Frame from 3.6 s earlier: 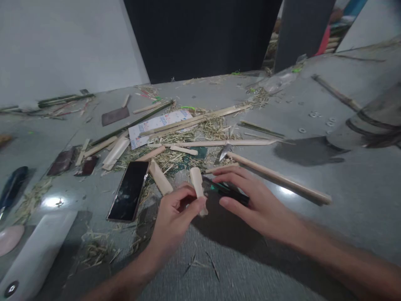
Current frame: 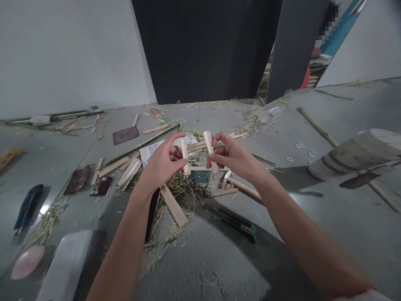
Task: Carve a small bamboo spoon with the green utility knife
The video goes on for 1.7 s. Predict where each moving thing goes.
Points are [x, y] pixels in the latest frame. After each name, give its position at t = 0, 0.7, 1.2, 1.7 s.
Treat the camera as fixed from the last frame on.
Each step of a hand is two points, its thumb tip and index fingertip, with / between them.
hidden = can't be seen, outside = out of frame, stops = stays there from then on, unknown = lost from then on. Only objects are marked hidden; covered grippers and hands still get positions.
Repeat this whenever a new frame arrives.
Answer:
carved bamboo spoon blank: [185, 156] [189, 154] [187, 163] [184, 166]
short flat bamboo piece: [211, 150] [194, 152] [189, 161] [185, 163]
left hand: [188, 161]/[187, 136] [199, 158]/[195, 149] [184, 152]/[182, 148] [178, 163]/[179, 157]
right hand: [207, 154]/[212, 148] [198, 167]/[205, 167] [199, 179]/[194, 169] [202, 175]/[204, 177]

